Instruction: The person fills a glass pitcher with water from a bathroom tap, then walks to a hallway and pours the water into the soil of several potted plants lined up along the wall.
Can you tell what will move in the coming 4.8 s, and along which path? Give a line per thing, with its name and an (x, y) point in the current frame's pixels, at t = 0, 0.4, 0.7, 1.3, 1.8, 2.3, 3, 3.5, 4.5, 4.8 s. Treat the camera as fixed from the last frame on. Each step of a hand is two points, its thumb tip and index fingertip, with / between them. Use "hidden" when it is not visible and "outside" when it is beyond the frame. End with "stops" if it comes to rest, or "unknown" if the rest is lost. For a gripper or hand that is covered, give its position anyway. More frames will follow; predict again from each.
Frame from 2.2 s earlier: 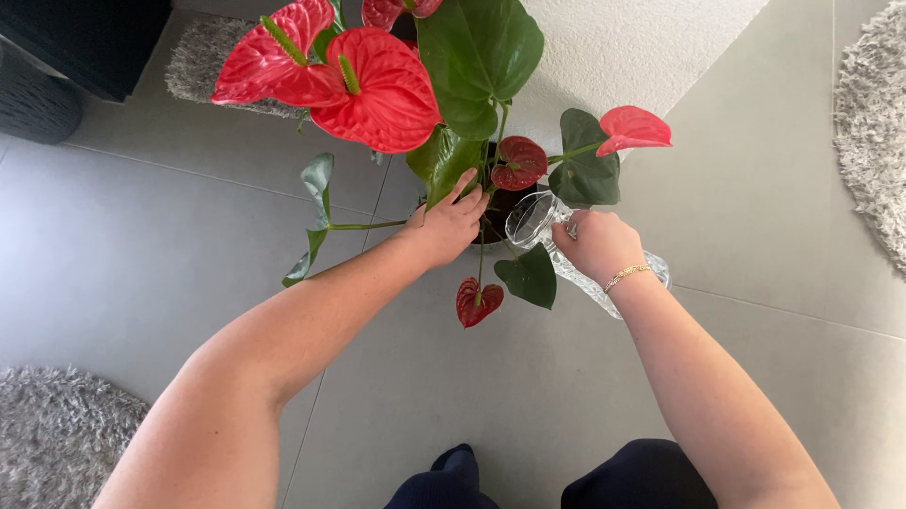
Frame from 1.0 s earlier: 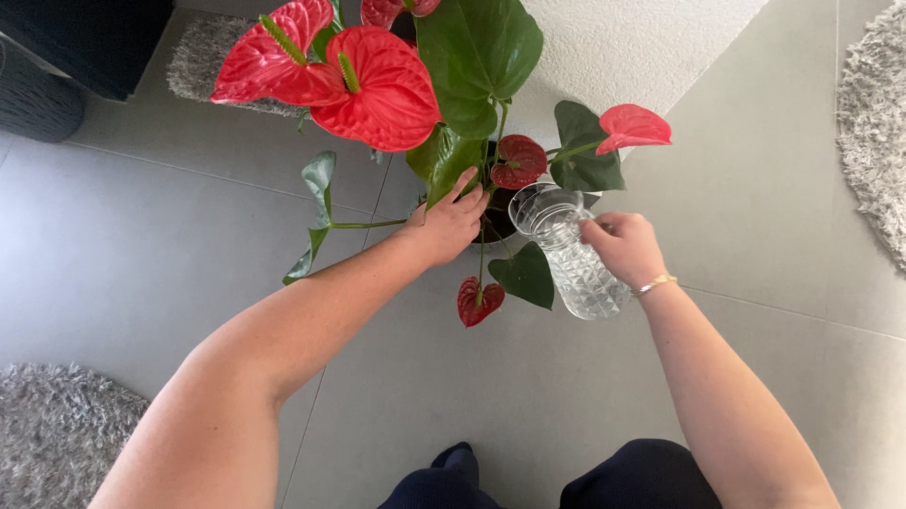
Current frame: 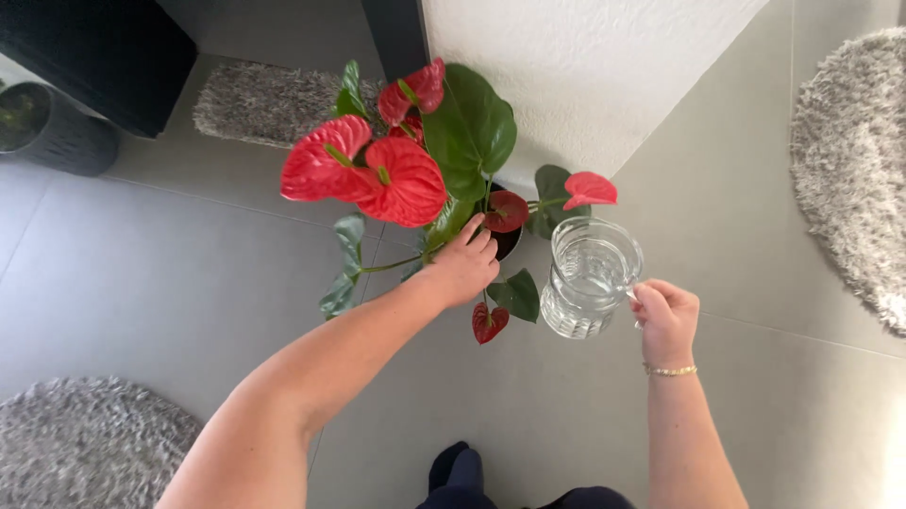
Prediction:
clear glass pitcher: (587, 280) (626, 314) (726, 370) hidden hidden hidden hidden hidden outside outside
left hand: (488, 265)/(489, 261) (503, 305)/(500, 284) (532, 354)/(534, 307) unknown
right hand: (640, 291)/(636, 306) (715, 340)/(709, 362) outside unknown

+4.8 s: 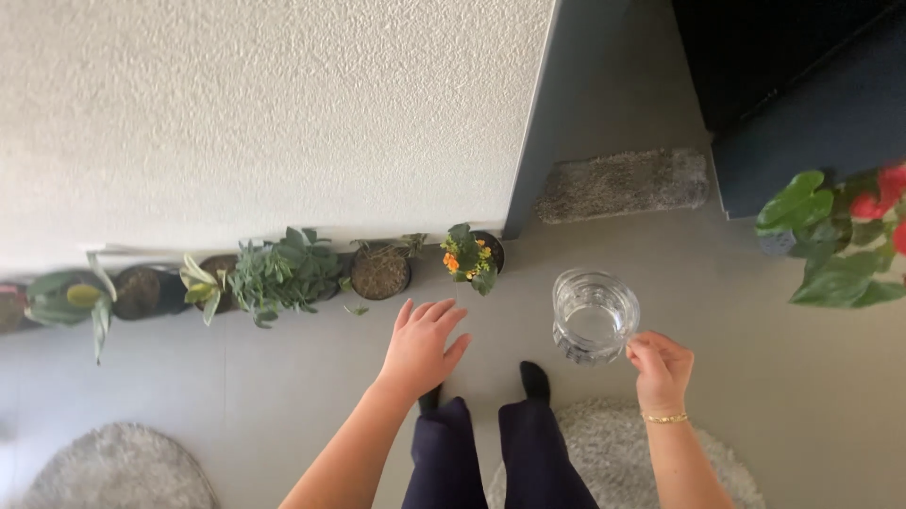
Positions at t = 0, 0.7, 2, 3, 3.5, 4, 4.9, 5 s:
clear glass pitcher: (593, 317) (533, 330) (520, 294) (516, 293) (521, 291) stops
left hand: (466, 339)/(464, 313) (465, 300)/(468, 285) (474, 279)/(475, 269) stops
right hand: (633, 343)/(629, 349) (555, 352)/(554, 350) (529, 293)/(529, 299) (508, 279)/(518, 286) stops

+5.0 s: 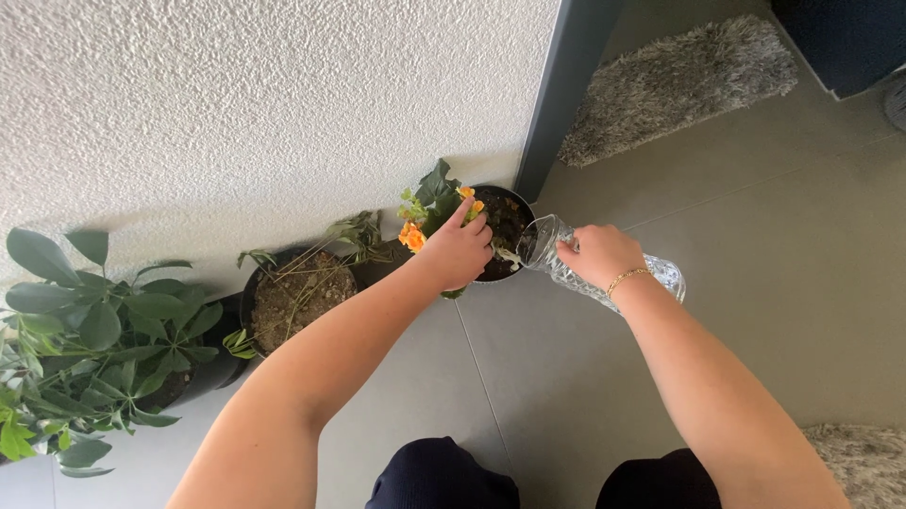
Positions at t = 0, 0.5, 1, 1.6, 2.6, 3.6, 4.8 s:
clear glass pitcher: (596, 267) (595, 268) (596, 268) (598, 268) (582, 280) (582, 291) (389, 334)
left hand: (482, 270)/(482, 249) (482, 271)/(482, 251) (482, 271)/(482, 250) (481, 271)/(483, 250) (485, 269)/(485, 248) (470, 272)/(478, 255) (371, 396)/(351, 373)
right hand: (558, 246)/(575, 257) (558, 249)/(574, 258) (559, 248)/(574, 258) (557, 248)/(572, 257) (571, 252)/(588, 267) (639, 289)/(634, 314) (397, 314)/(404, 328)

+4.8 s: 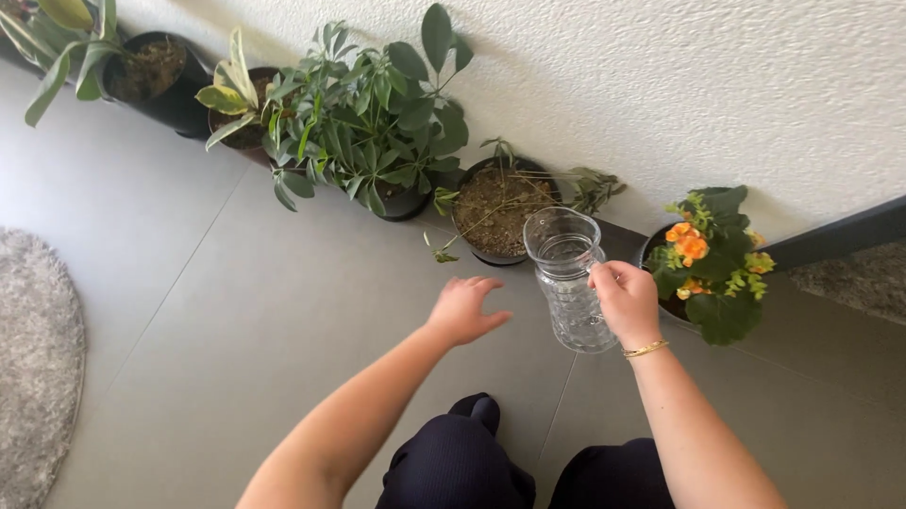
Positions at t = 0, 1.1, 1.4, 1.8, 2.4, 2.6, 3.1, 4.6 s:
clear glass pitcher: (573, 281) (542, 299) (546, 302) (548, 302) stops
left hand: (508, 314)/(501, 286) (558, 311)/(543, 284) (560, 301)/(541, 289) (565, 295)/(546, 287) stops
right hand: (594, 272)/(589, 287) (558, 250)/(547, 266) (551, 246)/(544, 263) (550, 239)/(544, 259) (550, 234)/(544, 255) stops

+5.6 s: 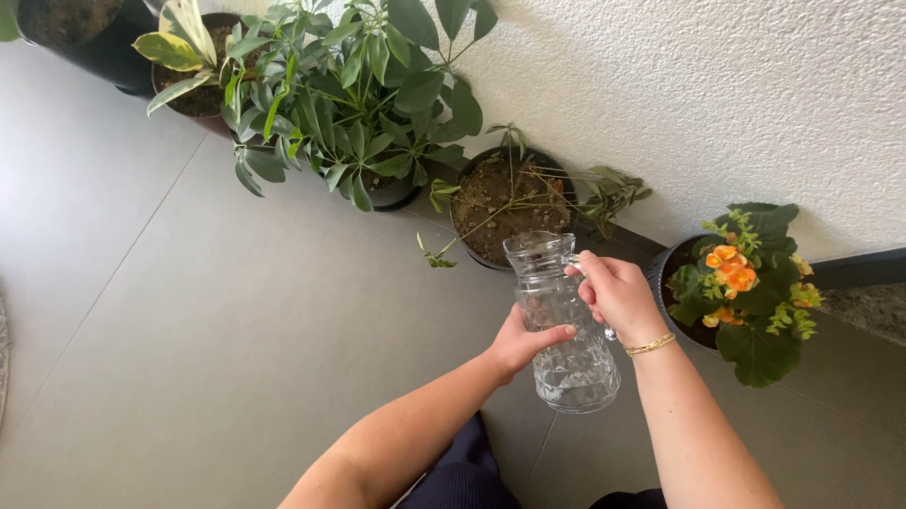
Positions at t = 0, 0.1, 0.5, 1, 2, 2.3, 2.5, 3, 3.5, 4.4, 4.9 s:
clear glass pitcher: (561, 324) (559, 321) (566, 325) (572, 339) (576, 321) (567, 324) (562, 323) (558, 319) (556, 316) (578, 322) (593, 318)
left hand: (580, 326)/(547, 308) (579, 331)/(548, 303) (586, 357)/(545, 313) (588, 377)/(547, 316) (603, 335)/(565, 304) (593, 329)/(562, 306) (580, 321)/(554, 307) (568, 315)/(548, 302) (566, 308)/(549, 299) (596, 309)/(580, 308) (613, 307)/(593, 304)
right hand: (583, 252)/(570, 274) (586, 256)/(572, 276) (622, 301)/(595, 301) (644, 337)/(610, 347) (625, 299)/(611, 309) (604, 291)/(591, 297) (587, 282)/(578, 286) (565, 271)/(563, 272) (560, 263)/(560, 263) (594, 264)/(593, 266) (611, 262)/(611, 263)

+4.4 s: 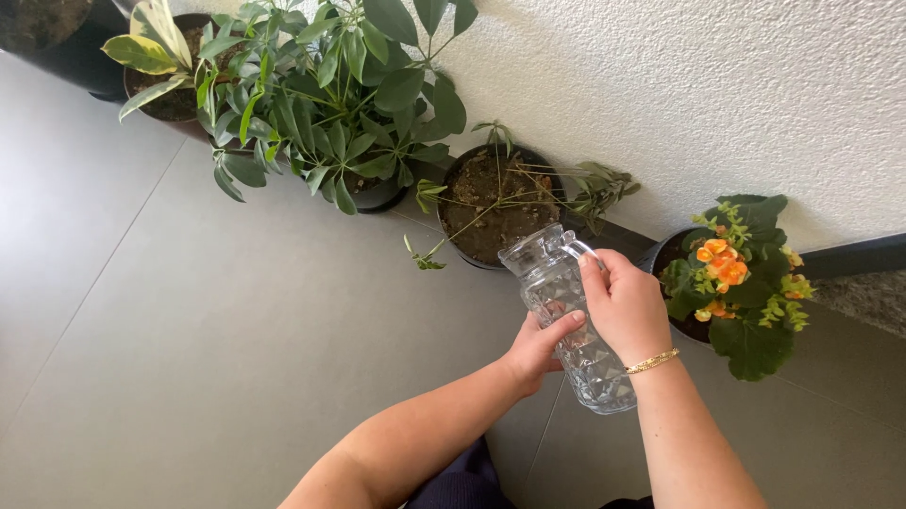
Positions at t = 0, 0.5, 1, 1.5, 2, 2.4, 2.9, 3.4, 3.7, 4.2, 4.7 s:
clear glass pitcher: (572, 321) (586, 317) (582, 312) (563, 309) (594, 348) (626, 380) (656, 416) (696, 417) (706, 418) (724, 428) (725, 428)
left hand: (589, 307)/(573, 306) (606, 305)/(586, 302) (601, 309)/(580, 298) (589, 338)/(546, 300) (607, 386)/(573, 329) (623, 416)/(603, 362) (665, 441)/(641, 386) (725, 433)/(690, 404) (747, 425)/(680, 392) (760, 414)/(676, 395) (752, 412)/(684, 400)
right hand: (586, 261)/(585, 263) (603, 259)/(603, 260) (610, 266)/(604, 265) (629, 291)/(610, 327) (656, 359)/(634, 387) (685, 411)/(649, 433) (723, 429)/(687, 457) (764, 386)/(731, 420) (776, 374)/(745, 407) (787, 362)/(763, 401) (795, 361)/(769, 398)

